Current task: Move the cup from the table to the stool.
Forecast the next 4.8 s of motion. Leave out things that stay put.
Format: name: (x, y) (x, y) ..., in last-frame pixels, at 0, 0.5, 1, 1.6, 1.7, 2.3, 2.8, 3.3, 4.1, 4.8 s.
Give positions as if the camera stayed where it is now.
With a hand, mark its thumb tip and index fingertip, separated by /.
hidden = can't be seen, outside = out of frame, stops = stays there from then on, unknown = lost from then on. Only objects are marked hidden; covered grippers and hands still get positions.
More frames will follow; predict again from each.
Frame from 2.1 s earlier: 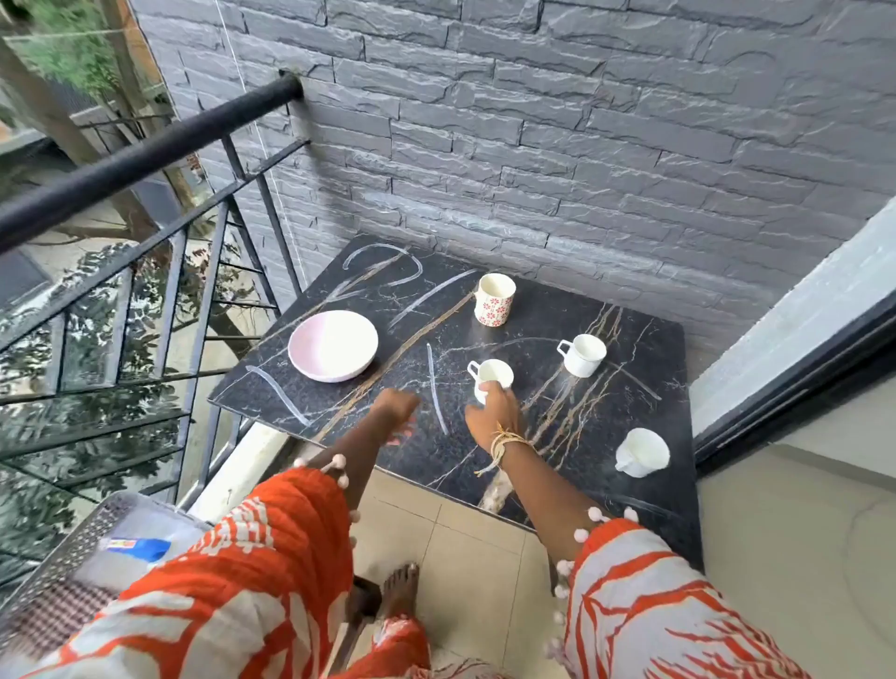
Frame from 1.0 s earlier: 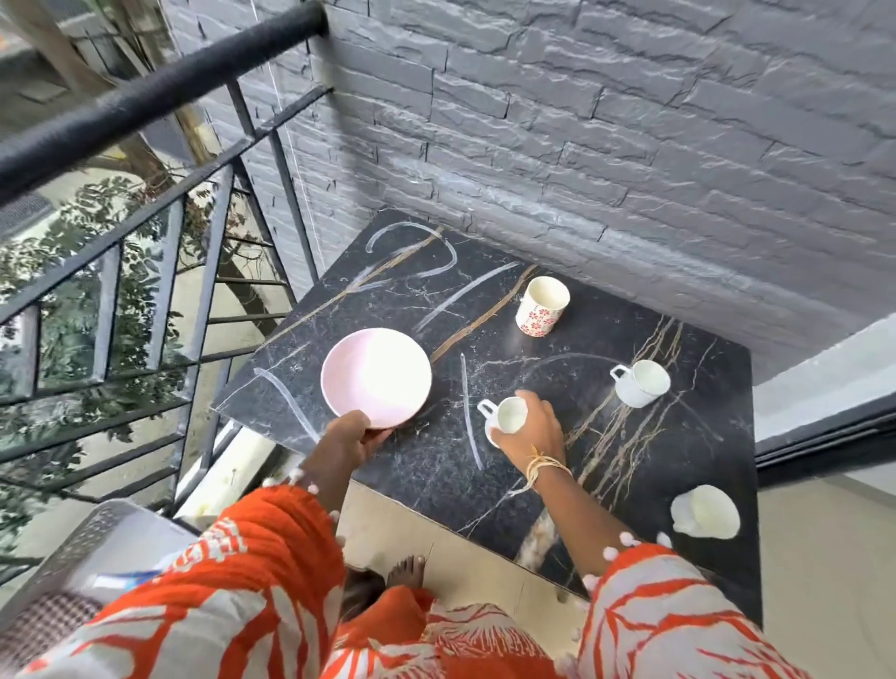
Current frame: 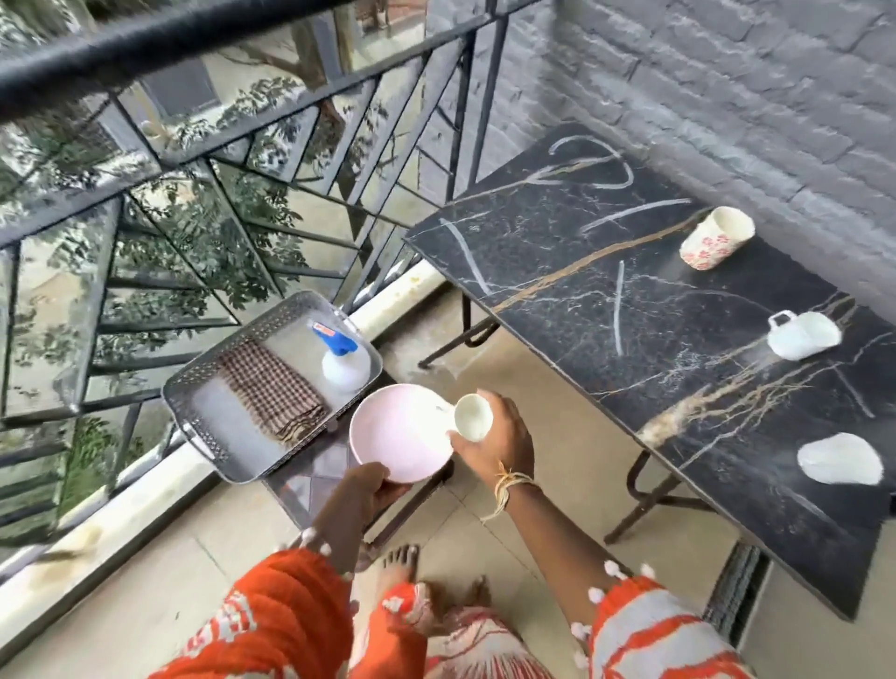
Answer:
pink plate: (402, 433) (384, 424) (389, 421) stops
small white cup: (470, 417) (392, 423) stops
small white cup: (805, 335) (805, 335) (805, 335) (805, 335) (805, 335) (805, 335) (808, 336) (785, 343) (488, 441) (320, 475)
small white cup: (840, 461) (840, 461) (840, 461) (840, 461) (840, 461) (836, 459) (833, 422) (825, 414) (586, 453) (365, 502)
left hand: (384, 480)/(380, 471) (372, 469)/(377, 466) (380, 456)/(372, 468) (503, 459)/(496, 452) (550, 454)/(545, 448) (752, 414)/(741, 409) (808, 343)/(821, 306) (798, 361)/(780, 326) (524, 458)/(480, 434) (347, 482)/(313, 468)
right hand: (442, 436)/(471, 393) (386, 443)/(394, 404) (402, 444)/(404, 389) (558, 463)/(577, 422) (611, 467)/(629, 433) (814, 482)/(875, 465) (810, 415)/(853, 412) (802, 407)/(849, 409) (568, 488)/(589, 437) (350, 530)/(371, 487)

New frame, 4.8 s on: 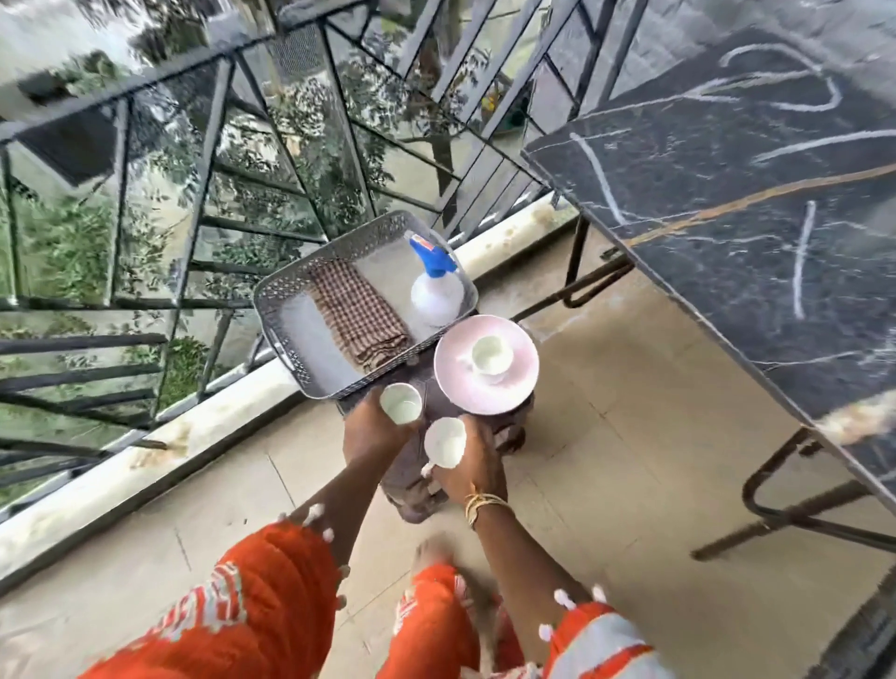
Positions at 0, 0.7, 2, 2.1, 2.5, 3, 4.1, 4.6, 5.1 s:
small white cup: (400, 405) (407, 387) hidden hidden hidden hidden (408, 390) stops
mug with red flower pattern: outside outside outside outside outside outside (512, 442) (381, 446) (377, 449)
left hand: (429, 416)/(394, 396) (425, 405)/(397, 383) outside outside (878, 245)/(864, 194) (869, 210)/(857, 203) (446, 449)/(447, 437) (352, 452)/(355, 455) (351, 462)/(368, 432)
right hand: (426, 468)/(453, 428) (469, 455)/(487, 437) outside outside outside outside (498, 495)/(527, 413) (360, 480)/(381, 411) (371, 481)/(386, 424)

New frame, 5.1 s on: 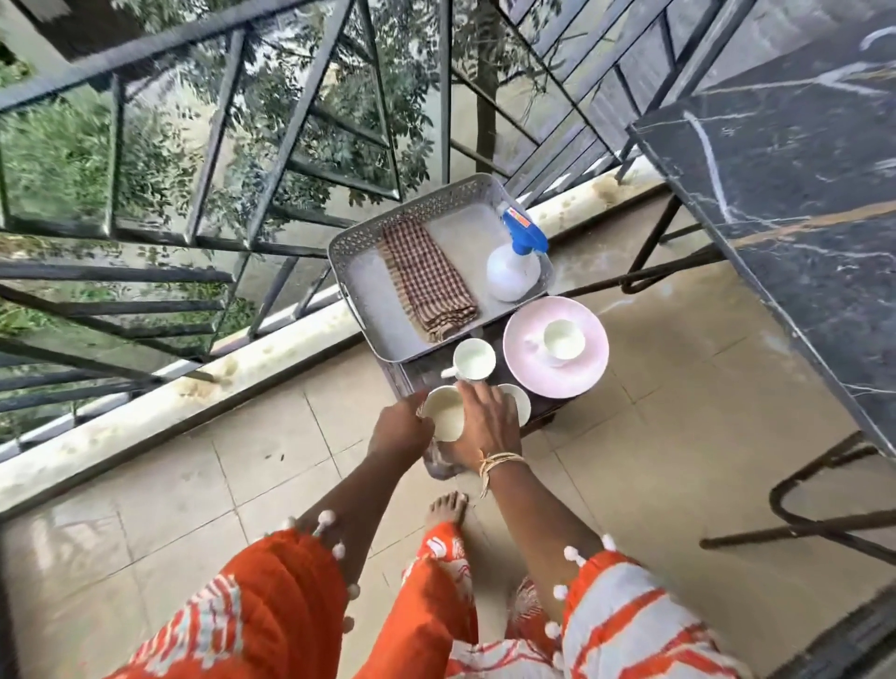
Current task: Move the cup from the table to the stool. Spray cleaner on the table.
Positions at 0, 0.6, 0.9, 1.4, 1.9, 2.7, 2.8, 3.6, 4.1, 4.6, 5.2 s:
spray bottle with blue nozzle: (515, 260) (515, 260) (515, 260) (510, 257) (604, 261) outside outside outside outside outside outside
left hand: (424, 426)/(437, 397) (451, 360)/(446, 339) (488, 325)/(467, 293) (505, 298)/(473, 253) (586, 250)/(562, 221) outside outside outside outside outside outside
right hand: (439, 446)/(457, 392) (478, 348)/(513, 312) (513, 305)/(539, 282) (504, 255)/(509, 247) (634, 183)/(632, 193) outside outside outside outside outside outside

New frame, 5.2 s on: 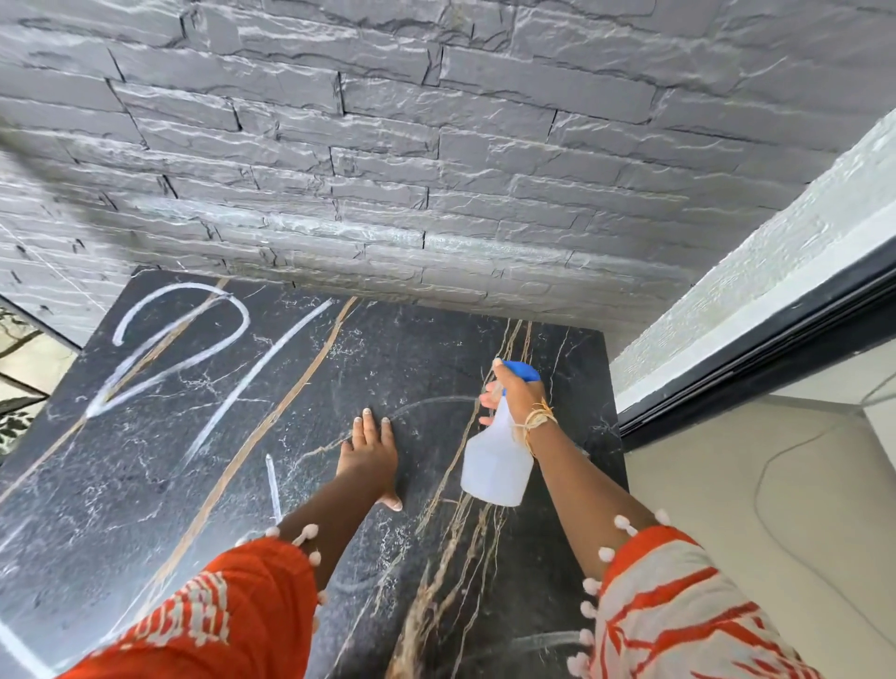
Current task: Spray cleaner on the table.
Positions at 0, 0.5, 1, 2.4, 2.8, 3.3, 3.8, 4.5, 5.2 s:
spray bottle with blue nozzle: (497, 449) (581, 484) (527, 525) outside outside outside outside outside outside
left hand: (401, 509)/(382, 414) (408, 511)/(392, 427) (435, 549)/(407, 469) (426, 629)/(418, 551) (408, 667)/(398, 578) outside/(382, 604) outside/(404, 630) outside/(412, 653) outside
right hand: (495, 364)/(489, 383) (601, 397)/(585, 421) (512, 414)/(502, 437) (618, 527)/(602, 567) (492, 541)/(489, 567) (409, 578)/(411, 626) (498, 618)/(491, 655) outside outside

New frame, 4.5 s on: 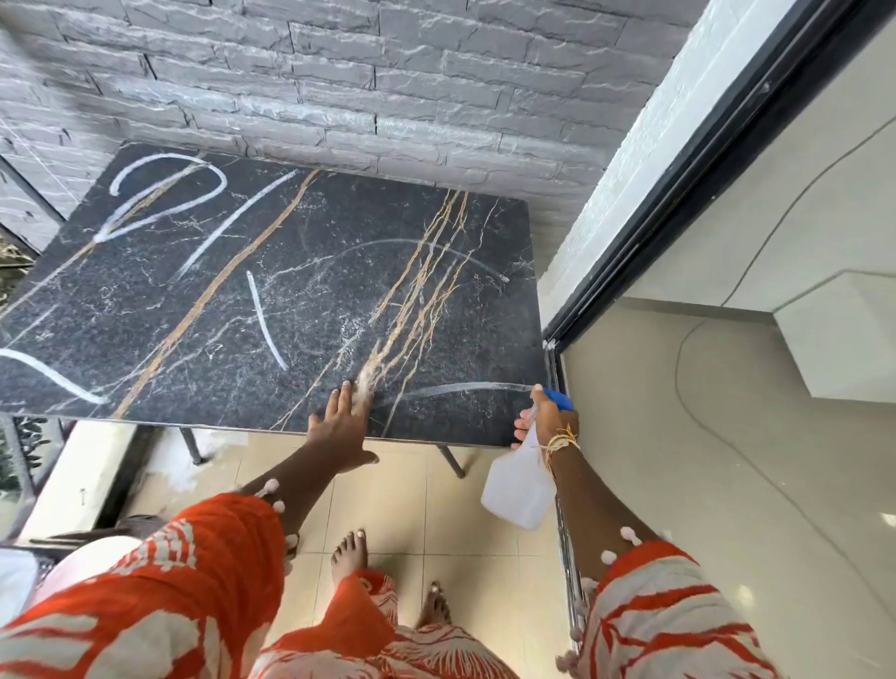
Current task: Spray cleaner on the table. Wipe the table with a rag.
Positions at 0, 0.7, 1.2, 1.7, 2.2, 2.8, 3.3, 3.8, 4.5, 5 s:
spray bottle with blue nozzle: (521, 473) (451, 497) (404, 518) (361, 530) (148, 612) outside outside outside outside outside
checkered rag: hidden outside outside outside outside outside outside outside (152, 608) (357, 390)
left hand: (376, 458)/(364, 388) (351, 498)/(329, 426) (328, 503)/(310, 440) (285, 566)/(254, 523) outside outside outside outside (132, 615)/(157, 598) (336, 332)/(345, 367)
right hand: (532, 388)/(528, 414) (434, 409)/(429, 423) (389, 425)/(386, 443) (317, 480)/(336, 479) (67, 614)/(90, 603) outside outside outside (116, 526)/(93, 559) (340, 349)/(333, 361)

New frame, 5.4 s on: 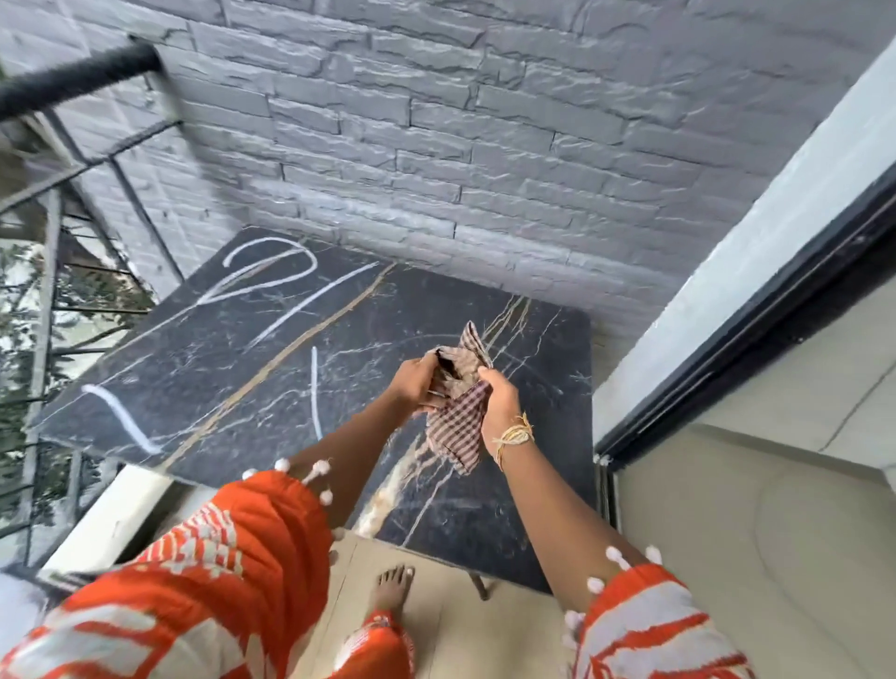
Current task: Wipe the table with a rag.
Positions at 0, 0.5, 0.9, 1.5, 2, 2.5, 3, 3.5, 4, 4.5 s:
checkered rag: (458, 399) (478, 344) (481, 334) (483, 335) (521, 325) (463, 310) (555, 332) (509, 322) (484, 324) (530, 349)
left hand: (435, 350)/(447, 374) (433, 311)/(445, 330) (454, 298)/(459, 315) (433, 305)/(433, 289) (438, 305)/(433, 285) (425, 302)/(421, 286) (428, 302)/(426, 288) (419, 314)/(416, 300) (404, 336)/(398, 319) (404, 336)/(398, 318)
right hand: (474, 369)/(455, 371) (512, 325)/(504, 337) (530, 320)/(534, 324) (447, 327)/(459, 313) (505, 309)/(526, 300) (439, 299)/(442, 288) (539, 316)/(556, 312) (494, 302)/(506, 293) (458, 308)/(476, 299) (514, 339)/(531, 329)

